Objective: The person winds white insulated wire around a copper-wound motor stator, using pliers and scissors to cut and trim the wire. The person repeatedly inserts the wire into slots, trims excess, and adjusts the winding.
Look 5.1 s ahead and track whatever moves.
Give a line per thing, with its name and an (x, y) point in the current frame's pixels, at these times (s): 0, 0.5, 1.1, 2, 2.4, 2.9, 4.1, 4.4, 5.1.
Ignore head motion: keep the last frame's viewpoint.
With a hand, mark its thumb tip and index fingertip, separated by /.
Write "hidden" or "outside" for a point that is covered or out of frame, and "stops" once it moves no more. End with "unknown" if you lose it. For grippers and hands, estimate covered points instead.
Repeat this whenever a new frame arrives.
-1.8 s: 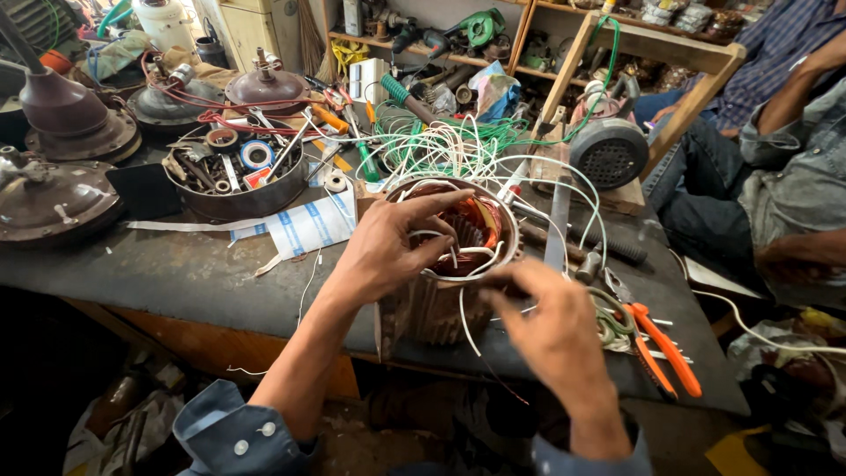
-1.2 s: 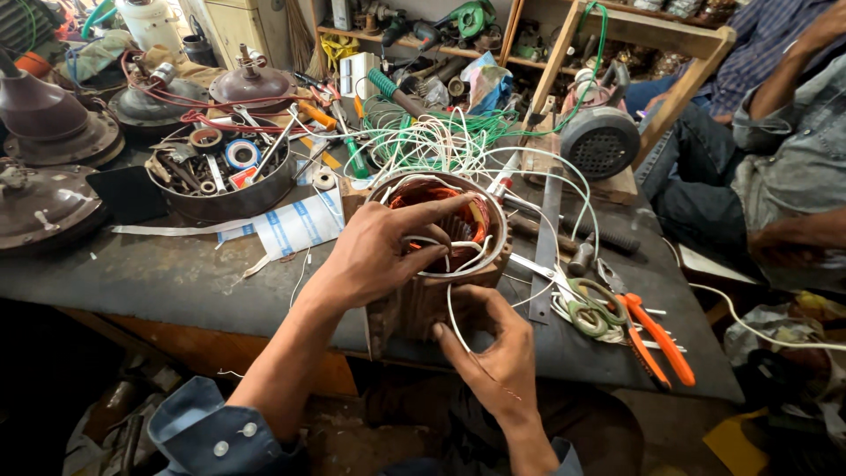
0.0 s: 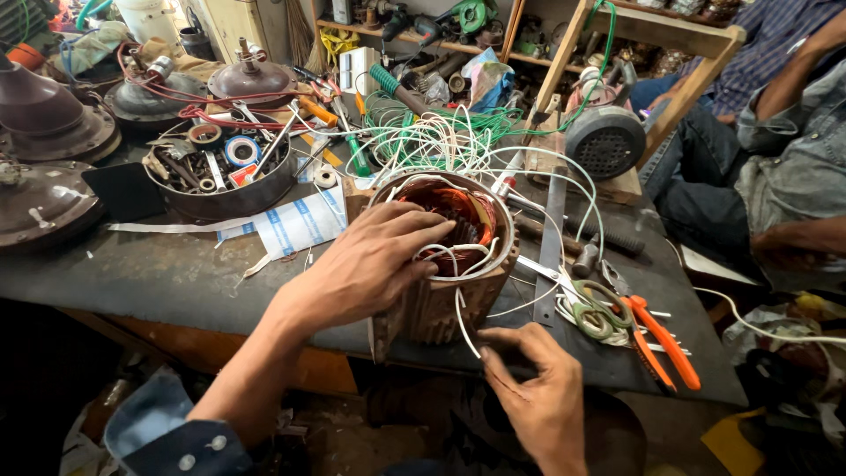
copper-wound motor stator: (440, 251) (439, 244) (432, 240) stops
left hand: (431, 266)/(449, 221) (445, 265)/(472, 202) (447, 259)/(485, 186) (439, 260)/(450, 217) (445, 263)/(453, 241) (440, 262)/(449, 254) (448, 270)/(448, 247) (445, 265)/(444, 256) (447, 261)/(443, 258)
right hand: (483, 352)/(485, 331) (514, 361)/(512, 347) (501, 285)/(505, 253) (470, 259)/(469, 239) (459, 251)/(472, 242) (467, 255)/(457, 238) (470, 267)/(460, 245) (467, 255)/(456, 226) (471, 252)/(460, 235)

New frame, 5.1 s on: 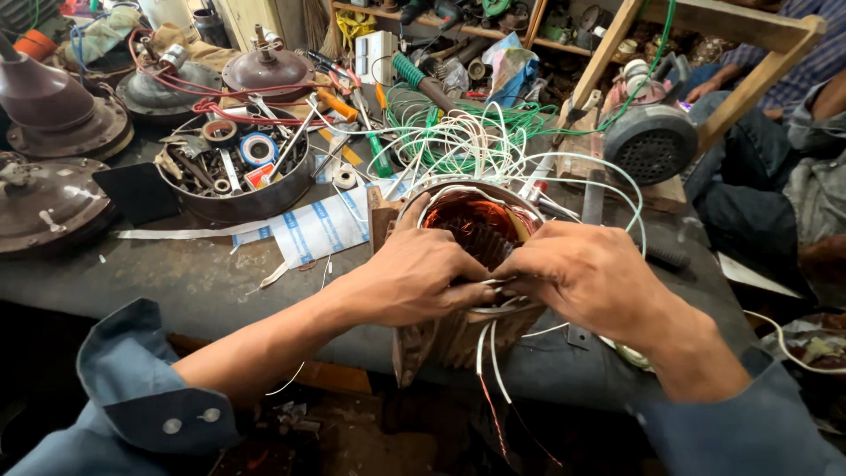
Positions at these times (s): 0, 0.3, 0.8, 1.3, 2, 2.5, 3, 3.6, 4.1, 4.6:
left hand: (485, 295)/(478, 287) (475, 299)/(481, 286) (481, 288)/(446, 293) (480, 297)/(441, 286) (483, 302)/(440, 269) (480, 305)/(437, 271) (492, 309)/(438, 290) (488, 307)/(449, 296) (492, 305)/(441, 294) (450, 336)/(424, 224)
right hand: (514, 287)/(502, 267) (514, 285)/(499, 261) (513, 292)/(501, 269) (518, 299)/(506, 261) (532, 360)/(527, 350) (494, 353)/(515, 340) (498, 351)/(511, 346) (495, 334)/(518, 352) (532, 376)/(536, 351) (589, 401)/(596, 384)

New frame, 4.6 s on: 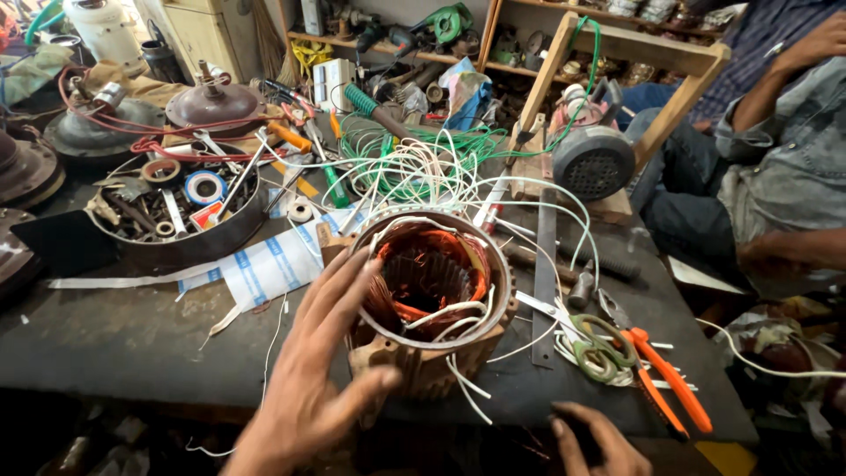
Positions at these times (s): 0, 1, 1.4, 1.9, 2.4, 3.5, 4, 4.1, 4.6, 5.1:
left hand: (404, 377)/(372, 263) (320, 147)/(367, 134) (388, 188)/(418, 196) (390, 183)/(419, 194) stops
right hand: (560, 421)/(565, 403) (507, 336)/(515, 323) (555, 274)/(554, 265) (430, 286)/(398, 277) (441, 274)/(437, 271) (510, 317)/(497, 305) (456, 293)/(432, 280) (467, 293)/(450, 290) (461, 279)/(447, 272) (439, 258)/(427, 255)

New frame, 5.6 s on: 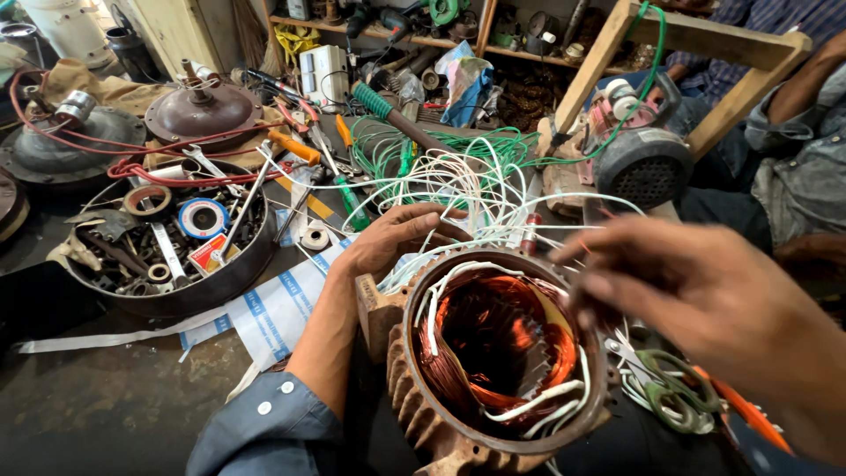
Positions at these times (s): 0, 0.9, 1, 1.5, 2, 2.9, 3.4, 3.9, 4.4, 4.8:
left hand: (438, 217)/(465, 217) (438, 218)/(462, 219) (438, 217)/(463, 219) (437, 217)/(464, 217) (451, 242)/(478, 234) (440, 213)/(472, 222) (436, 209)/(458, 216) stops
right hand: (590, 288)/(553, 266) (538, 380)/(486, 333) (533, 383)/(498, 356) (564, 301)/(542, 288) (617, 313)/(604, 281) (650, 304)/(644, 281) (490, 318)/(478, 304) (493, 250)/(466, 227) (520, 312)/(498, 284) (530, 270)/(515, 251)

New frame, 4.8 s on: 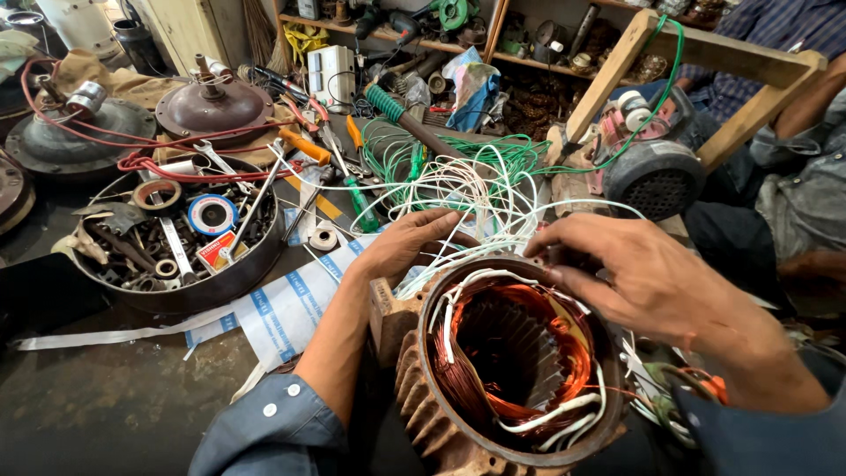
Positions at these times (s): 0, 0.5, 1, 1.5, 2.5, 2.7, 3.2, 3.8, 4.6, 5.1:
right hand: (549, 279)/(533, 259) (516, 344)/(512, 341) (548, 263)/(536, 251) (564, 330)/(523, 317) (553, 345)/(538, 323) (590, 358)/(576, 326) (559, 349)/(538, 281) (542, 282)/(517, 285) (550, 283)/(531, 259) (558, 250)/(533, 255)

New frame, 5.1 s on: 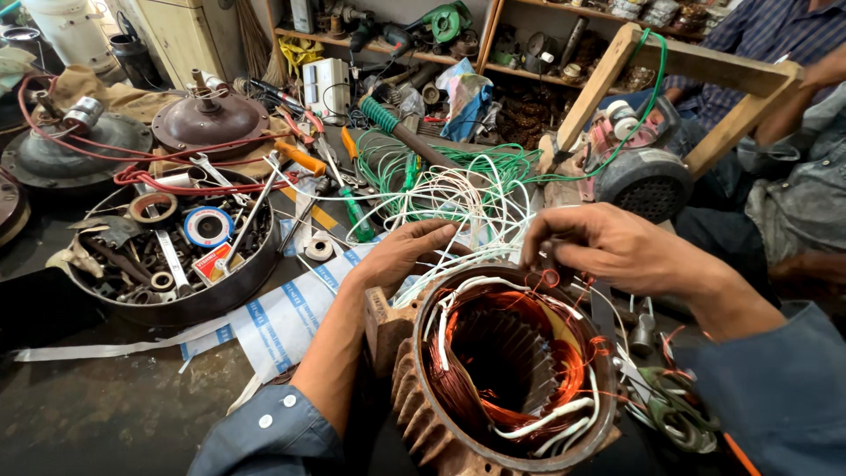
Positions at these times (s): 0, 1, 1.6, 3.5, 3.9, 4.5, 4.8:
copper-wound motor stator: (504, 369) (505, 368) (505, 369) (504, 371) (496, 367) (517, 372) (571, 406)
tangle of white insulated wire: (461, 212) (461, 212) (461, 212) (461, 212) (461, 212) (449, 241) (449, 264)
left hand: (450, 228)/(465, 230) (449, 228)/(465, 229) (450, 228)/(466, 230) (457, 256)/(485, 262) (445, 253)/(463, 273) (429, 303)/(467, 278) (445, 332)/(479, 289)
right hand: (549, 256)/(526, 262) (529, 235)/(514, 232) (562, 261)/(545, 253) (610, 443)/(570, 409) outside (558, 456)/(544, 449) (741, 448)/(740, 428)

